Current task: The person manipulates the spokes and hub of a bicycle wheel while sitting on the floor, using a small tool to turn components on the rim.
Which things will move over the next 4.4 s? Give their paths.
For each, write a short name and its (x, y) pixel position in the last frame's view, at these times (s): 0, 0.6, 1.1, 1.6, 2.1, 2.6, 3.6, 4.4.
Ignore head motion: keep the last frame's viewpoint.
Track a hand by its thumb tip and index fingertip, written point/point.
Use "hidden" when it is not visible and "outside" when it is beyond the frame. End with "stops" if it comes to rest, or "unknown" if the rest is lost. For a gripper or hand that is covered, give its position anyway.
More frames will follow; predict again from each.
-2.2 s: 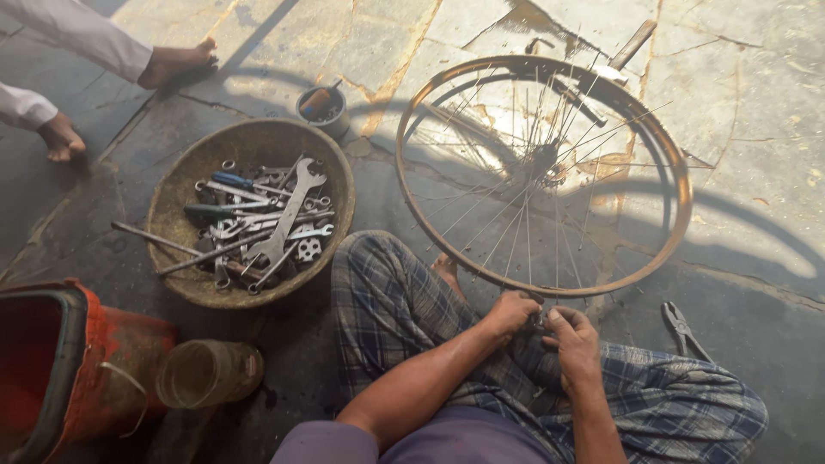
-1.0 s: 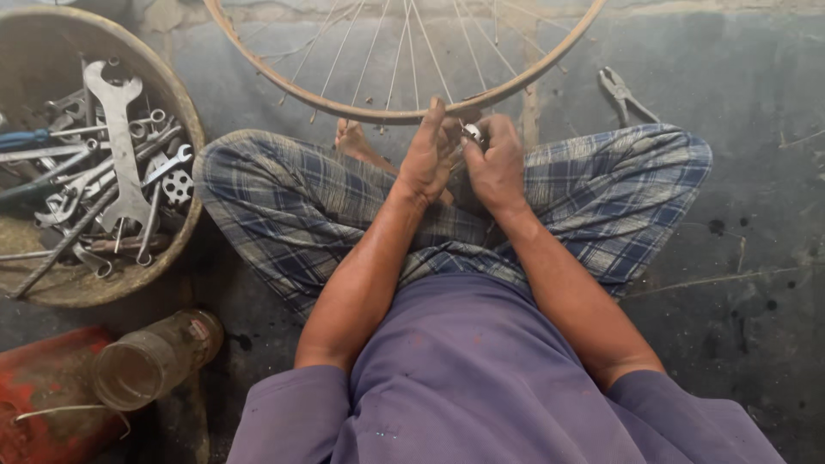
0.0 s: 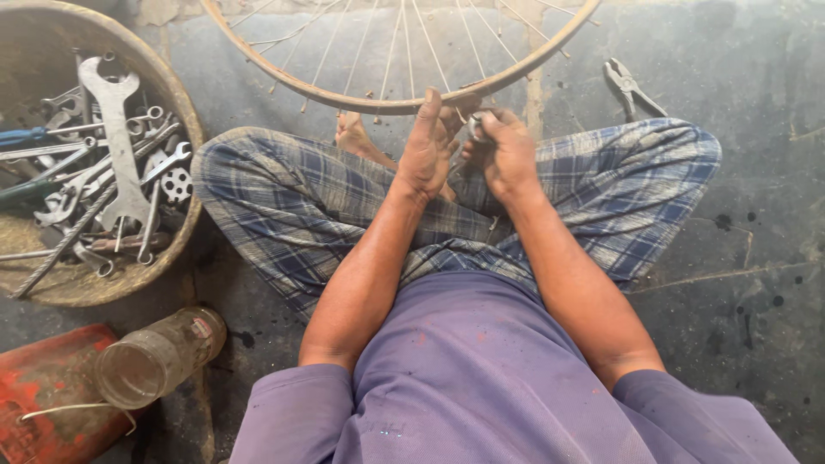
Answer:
round metal spoke key: (480, 125) (475, 135) (508, 134) (485, 116) (486, 118) (486, 117) (485, 115) (478, 124)
left hand: (425, 98)/(471, 99) (429, 97)/(466, 101) (428, 101)/(464, 101) (429, 101)/(464, 100) (433, 102)/(467, 106) (438, 101)/(469, 113) (444, 108)/(464, 107) (446, 108)/(470, 108)
right hand: (487, 113)/(480, 112) (470, 129)/(478, 126) (515, 109)/(510, 111) (496, 107)/(494, 101) (496, 111)/(493, 100) (499, 104)/(492, 101) (491, 111)/(494, 102) (502, 99)/(476, 113)

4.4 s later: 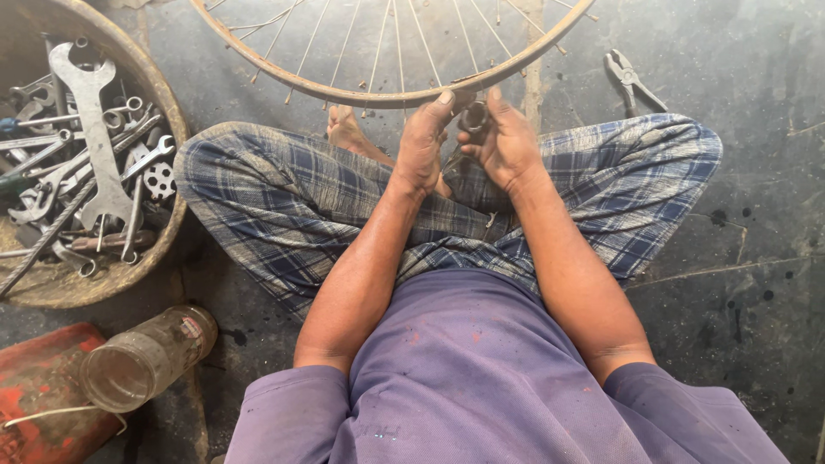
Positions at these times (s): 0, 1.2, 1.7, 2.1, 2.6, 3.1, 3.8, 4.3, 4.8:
round metal spoke key: (474, 116) (491, 137) (488, 126) (487, 118) (485, 108) stops
left hand: (442, 99)/(466, 99) (436, 92)/(470, 97) (434, 93)/(470, 94) (431, 93)/(467, 97) (437, 95)/(459, 94) (442, 95)/(464, 95) (457, 113)/(475, 112) (459, 107)/(480, 108) (457, 104)/(479, 112)
right hand: (500, 89)/(472, 104) (494, 96)/(477, 108) (481, 100)/(490, 108) (498, 109)/(493, 99) (496, 104)/(495, 93) (485, 116)/(478, 111) (485, 115)/(499, 92) (484, 114)/(496, 99) (514, 94)/(460, 133)

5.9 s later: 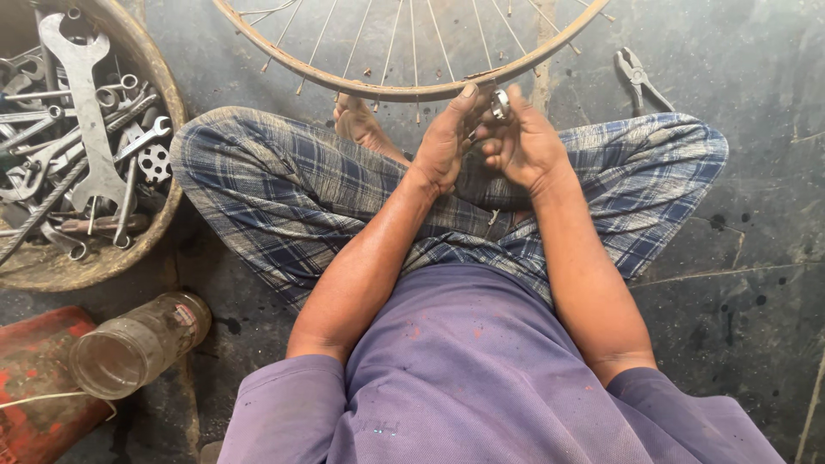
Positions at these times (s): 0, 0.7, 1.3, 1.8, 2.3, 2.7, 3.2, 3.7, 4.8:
rusty spoked bicycle wheel: (410, 31) (406, 29) (410, 22) (411, 20) (414, 19) (418, 20) outside outside outside
round metal spoke key: (499, 104) (500, 100) (501, 98) (504, 97) (506, 96) (507, 100) (509, 93) (514, 78) (516, 69)
left hand: (463, 92)/(490, 91) (457, 82)/(490, 91) (459, 83)/(493, 86) (458, 81)/(486, 82) (464, 78)/(498, 81) (460, 78)/(489, 78) (462, 76)/(496, 74) (463, 53)/(497, 55) (472, 45)/(508, 55)
right hand: (518, 89)/(491, 117) (497, 98)/(491, 102) (498, 95)/(493, 100) (504, 97)/(495, 103) (523, 89)/(499, 104) (527, 92)/(486, 116) (535, 85)/(501, 99) (540, 66)/(503, 80) (537, 53)/(503, 66)

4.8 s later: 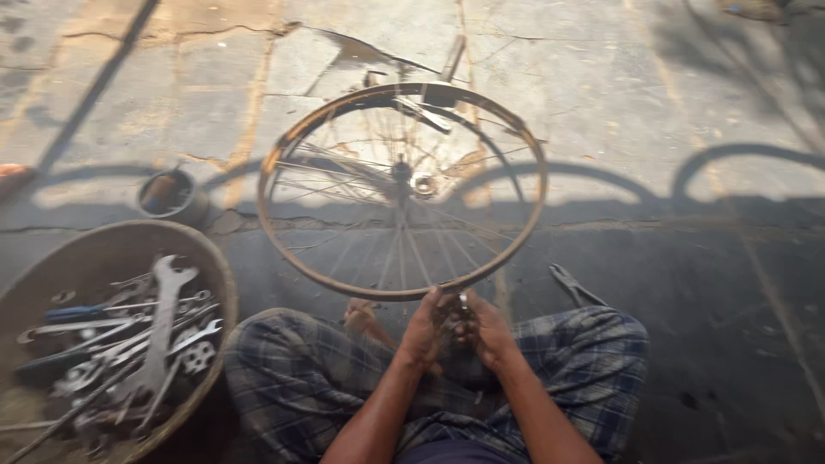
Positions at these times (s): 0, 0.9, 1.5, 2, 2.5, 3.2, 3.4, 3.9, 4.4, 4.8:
rusty spoked bicycle wheel: (402, 188) (393, 181) (396, 178) (394, 177) (397, 175) (392, 176) (393, 181) (395, 179) (393, 179) (370, 175)
round metal spoke key: (463, 302) (451, 293) (448, 292) (456, 288) (454, 285) (462, 288) (463, 293) (460, 291) (455, 288) (444, 286)
left hand: (431, 290)/(457, 295) (421, 279)/(448, 283) (423, 280)/(445, 279) (423, 276)/(445, 277) (425, 276)/(446, 278) (423, 276)/(447, 276) (432, 284)/(459, 289) (425, 281)/(445, 278) (423, 279)/(447, 280) (411, 278)/(439, 276)
right hand: (472, 291)/(455, 301) (459, 285)/(448, 297) (457, 284)/(447, 294) (449, 291)/(462, 290) (464, 279)/(451, 292) (478, 272)/(465, 284) (478, 283)/(455, 295) (466, 284)/(462, 289) (449, 293)/(459, 293) (445, 285)/(442, 288)

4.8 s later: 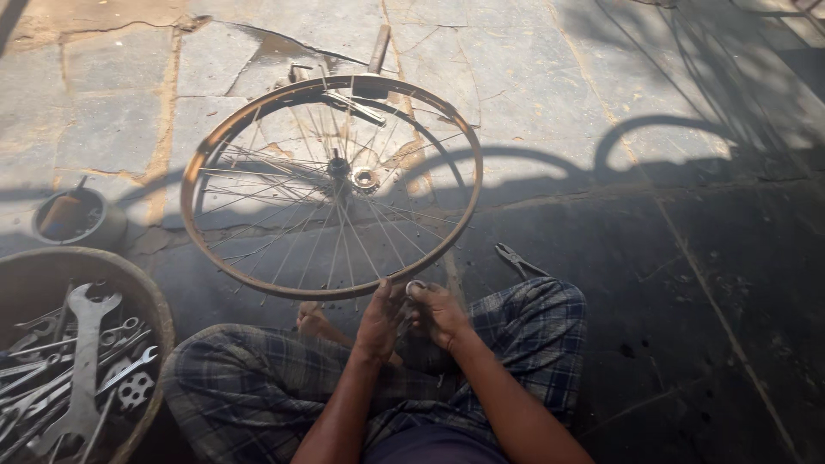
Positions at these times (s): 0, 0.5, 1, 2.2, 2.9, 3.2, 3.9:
rusty spoked bicycle wheel: (334, 183) (345, 193) (346, 190) (366, 192) (360, 267) (360, 265) (360, 258)
round metal spoke key: (415, 289) (413, 296) (418, 295) hidden (435, 317) stops
left hand: (381, 283)/(410, 280) (383, 289)/(410, 285) (386, 288)/(413, 286) (402, 290)/(420, 286) stops
right hand: (416, 288)/(413, 291) (424, 291)/(414, 298) (420, 295)/(422, 295) (424, 293)/(428, 297) (426, 290)/(424, 298) stops

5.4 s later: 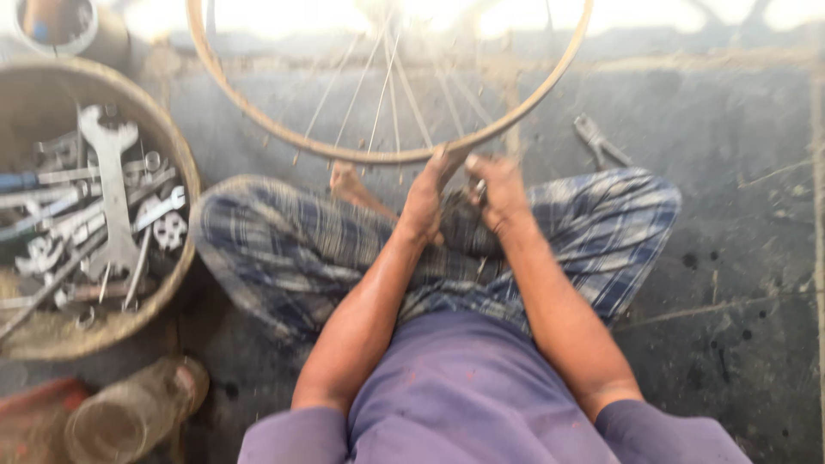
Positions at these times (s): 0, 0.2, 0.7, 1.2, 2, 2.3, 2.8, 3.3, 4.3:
rusty spoked bicycle wheel: (391, 41) (395, 4) outside outside outside outside outside outside outside
round metal spoke key: (478, 192) (477, 193) (476, 180) (475, 168) (473, 164) (465, 162) (484, 154) (493, 155) (486, 146)
left hand: (440, 154)/(461, 145) (441, 155)/(464, 145) (436, 141)/(459, 135) (435, 131)/(459, 123) (435, 125)/(458, 118) (429, 126)/(459, 121) (430, 118)/(461, 123) (432, 118)/(460, 120) (448, 119)/(457, 129)
right hand: (470, 158)/(472, 161) (470, 160)/(470, 163) (466, 147)/(476, 150) (471, 135)/(465, 141) (477, 125)/(464, 137) (469, 129)/(463, 134) (489, 117)/(481, 124) (497, 119)/(488, 124) (495, 112)/(486, 117)

